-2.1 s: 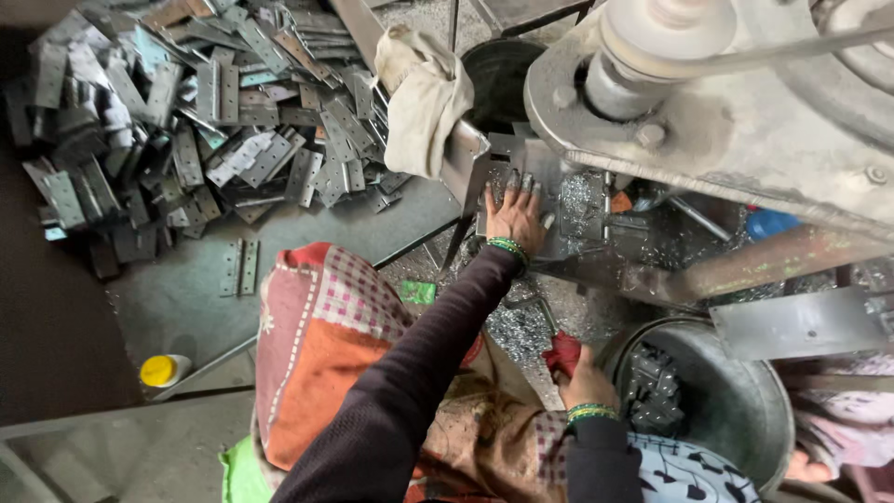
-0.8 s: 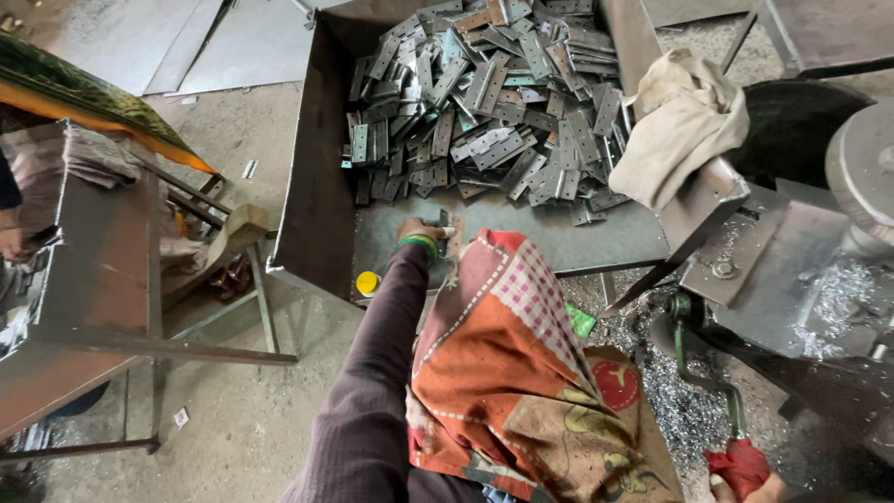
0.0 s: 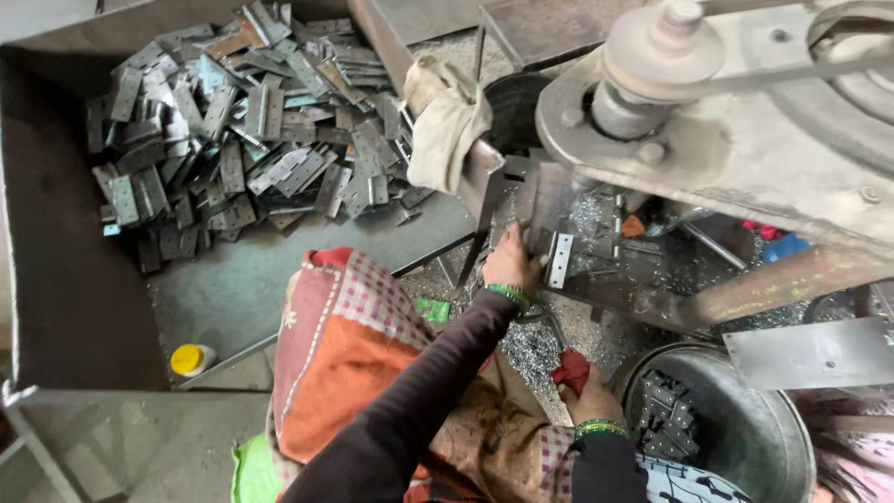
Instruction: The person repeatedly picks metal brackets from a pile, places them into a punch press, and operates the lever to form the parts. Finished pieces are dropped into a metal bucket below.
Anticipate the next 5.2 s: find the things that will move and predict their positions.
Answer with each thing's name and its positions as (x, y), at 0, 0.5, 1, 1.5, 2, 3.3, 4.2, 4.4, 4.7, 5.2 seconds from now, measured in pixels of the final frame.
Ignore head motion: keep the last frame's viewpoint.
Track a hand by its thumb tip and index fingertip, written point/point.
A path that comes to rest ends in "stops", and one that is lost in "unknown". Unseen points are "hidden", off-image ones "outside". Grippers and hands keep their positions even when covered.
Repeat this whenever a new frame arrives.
lever handle wrapped in red cloth: (571, 370) (586, 356) (576, 380) (571, 383) (569, 380) (567, 385) (566, 374) (567, 374) (568, 376) (573, 380)
steel hinge: (549, 258) (538, 246) (547, 238) (547, 241) (551, 236) (533, 204) (553, 252) (542, 244) (537, 243) (546, 243)
left hand: (546, 260)/(517, 232) (564, 272)/(543, 231) (558, 259)/(547, 233) (543, 263)/(545, 231) (547, 252)/(548, 223) (544, 218)/(550, 205) (551, 253)/(547, 242) (554, 263)/(555, 243) (543, 274)/(534, 238) (558, 263)/(546, 233)
right hand: (564, 387)/(590, 367) (578, 377)/(612, 359) (570, 395)/(604, 380) (568, 400)/(598, 371) (571, 396)/(601, 366) (565, 395)/(585, 373) (560, 392)/(588, 372) (560, 393)/(588, 371) (561, 395)/(587, 374) (573, 397)/(600, 375)

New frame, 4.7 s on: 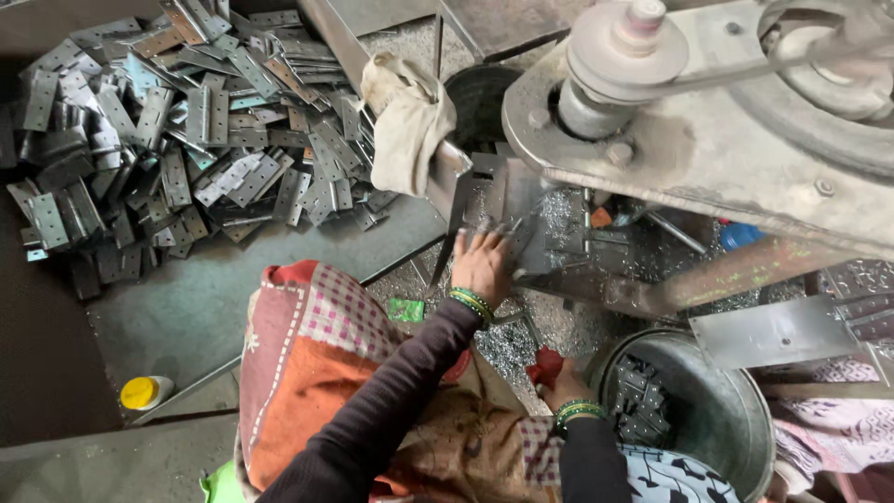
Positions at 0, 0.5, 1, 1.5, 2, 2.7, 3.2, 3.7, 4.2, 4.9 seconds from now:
lever handle wrapped in red cloth: (545, 367) (550, 371) (561, 363) (565, 353) (559, 363) (563, 357) (554, 363) (565, 347) stops
steel hinge: (508, 240) (517, 240) (518, 236) (520, 229) (520, 223) (520, 204) (517, 193) (467, 250) (448, 256) (450, 256)
left hand: (516, 271)/(505, 235) (530, 259)/(516, 228) (518, 262)/(515, 234) (522, 249)/(518, 222) (513, 249)/(517, 218) (518, 233)/(519, 204) (512, 242)/(515, 221) (464, 279)/(481, 252) (453, 271)/(461, 251) (460, 270)/(460, 256)
right hand: (539, 387)/(563, 364) (551, 388)/(575, 364) (557, 385)/(588, 356) (571, 381)/(602, 347) (557, 385)/(583, 361) (562, 382)/(586, 358) (549, 378)/(573, 359) unknown

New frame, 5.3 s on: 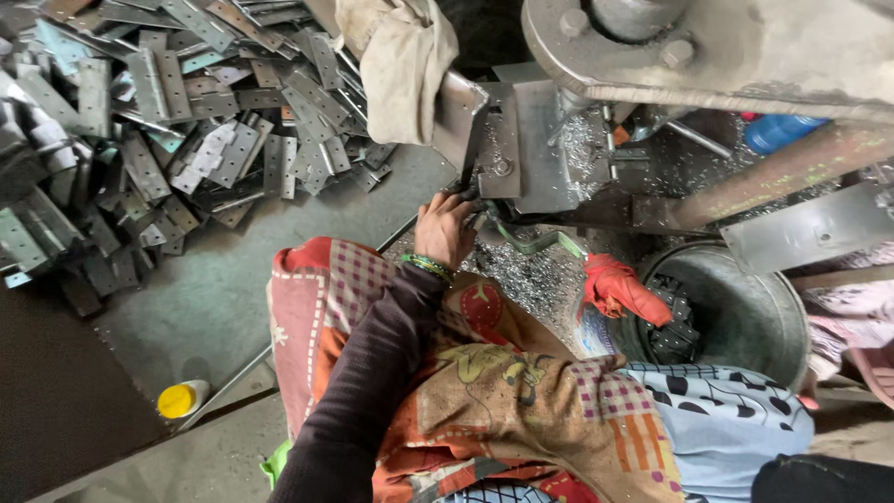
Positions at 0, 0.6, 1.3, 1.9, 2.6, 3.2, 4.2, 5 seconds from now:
lever handle wrapped in red cloth: (610, 284) (610, 284) (590, 294) (573, 301) (592, 282) (596, 277) (584, 300) (592, 285)
steel hinge: (464, 204) (441, 202) hidden hidden hidden hidden hidden hidden
steel hinge: (279, 166) (279, 166) (270, 177) (498, 176) (530, 167) (535, 171) (534, 154) (531, 131)
left hand: (481, 218)/(474, 205) (446, 202)/(440, 185) (287, 178)/(260, 180) (481, 193)/(485, 172) (533, 195)/(530, 169) (542, 210)/(531, 178) (527, 189)/(528, 151) (519, 164)/(528, 125)
right hand: (615, 274)/(633, 226) (661, 286)/(681, 220) (575, 302)/(601, 280) (564, 314)/(588, 286) (583, 301)/(611, 280) (587, 297)/(616, 276) (585, 318)/(602, 288) (593, 312)/(614, 279)

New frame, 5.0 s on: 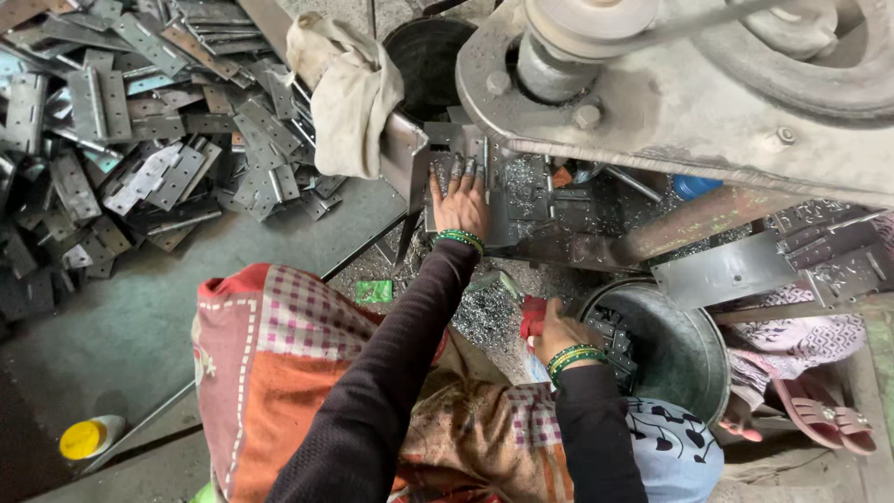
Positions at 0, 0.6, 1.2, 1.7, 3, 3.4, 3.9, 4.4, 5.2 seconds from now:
lever handle wrapped in red cloth: (535, 317) (530, 326) (515, 331) (517, 331) (523, 333) (523, 333) (533, 321) (535, 319) (532, 326)
steel hinge: (478, 170) (475, 159) (481, 227) (473, 212) (481, 201) (482, 203) (481, 205) (483, 198) (480, 179)
left hand: (468, 199)/(477, 163) (494, 193)/(478, 161) (487, 238)/(486, 218) (488, 238)/(484, 201) (479, 240)/(476, 209) (479, 239)/(475, 211) (476, 235)/(476, 204) (476, 232)/(476, 203) (476, 214)/(477, 182)
right hand: (537, 343)/(557, 312) (536, 349)/(553, 314) (511, 349)/(535, 319) (514, 350)/(537, 317) (522, 352)/(539, 317) (527, 352)/(543, 315) (538, 349)/(554, 318) (535, 347)/(557, 314) (529, 344)/(546, 321)

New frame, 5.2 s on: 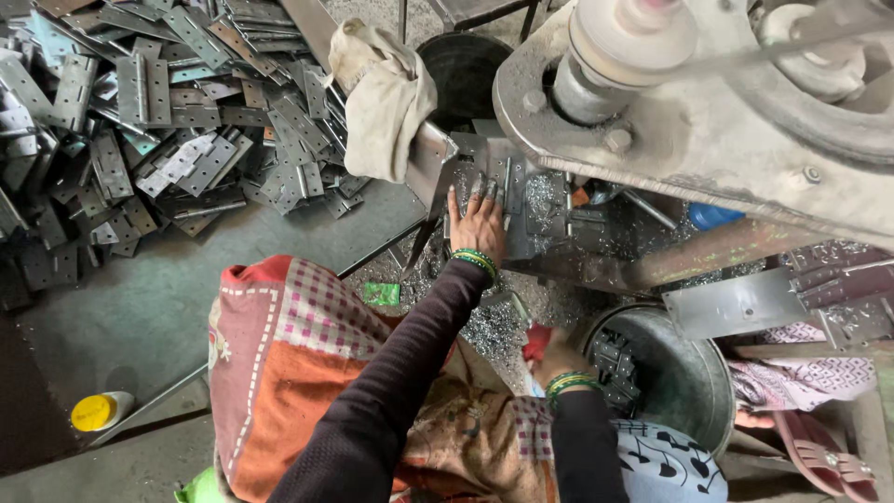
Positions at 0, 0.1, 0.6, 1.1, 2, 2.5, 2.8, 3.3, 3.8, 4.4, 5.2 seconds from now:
steel hinge: (500, 191) (501, 190) (502, 176) (502, 179) (482, 206) hidden hidden hidden hidden hidden hidden
steel hinge: (299, 182) (299, 182) (299, 182) (299, 182) (299, 182) (299, 182) (299, 182) (299, 182) (299, 182) (350, 234) (474, 244)
steel hinge: hidden hidden hidden hidden hidden hidden hidden (272, 156) (250, 202) stops
left hand: (493, 226)/(497, 195) (491, 226)/(495, 196) (500, 215)/(499, 187) (494, 221)/(496, 193) (504, 234)/(499, 203) (319, 147)/(273, 133) (319, 154)/(278, 137) (292, 152)/(258, 152) (325, 195)/(318, 174) (352, 206)/(357, 205) (452, 238)/(443, 228)

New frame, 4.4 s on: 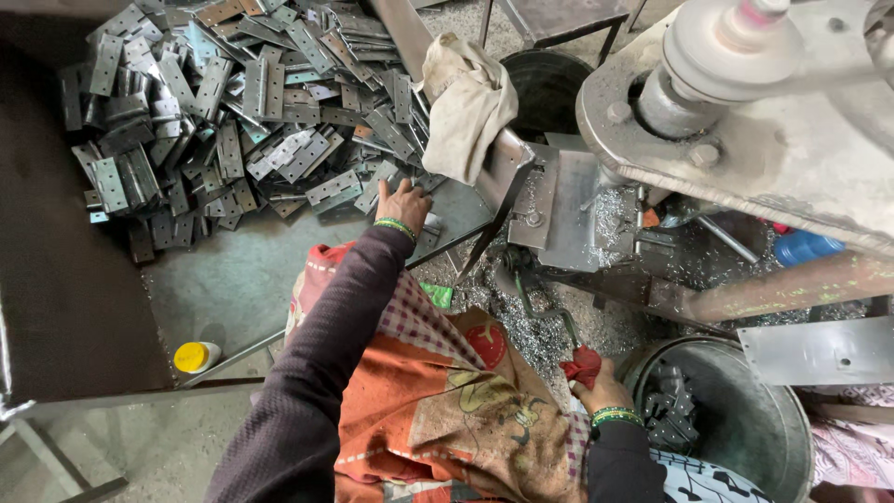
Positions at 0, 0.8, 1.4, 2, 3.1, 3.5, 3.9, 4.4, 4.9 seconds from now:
steel hinge: (423, 226) (552, 243) (582, 241) (568, 219) (575, 194) (577, 182) (580, 182) (597, 285) (595, 259)
left hand: (420, 206)/(426, 205) (514, 244)/(507, 234) (571, 266)/(564, 216) (555, 255)/(560, 221) (553, 223)/(565, 196) (562, 205)/(572, 176) (574, 207)/(568, 179) (544, 280)/(556, 264) (593, 279)/(577, 250)
right hand: (574, 383)/(602, 360) (568, 385)/(599, 364) (566, 382)/(599, 358) (572, 381)/(588, 354) (572, 380)/(596, 360) (599, 387)/(617, 359) (586, 383)/(606, 360) (572, 382)/(598, 358) (566, 382)/(593, 360)

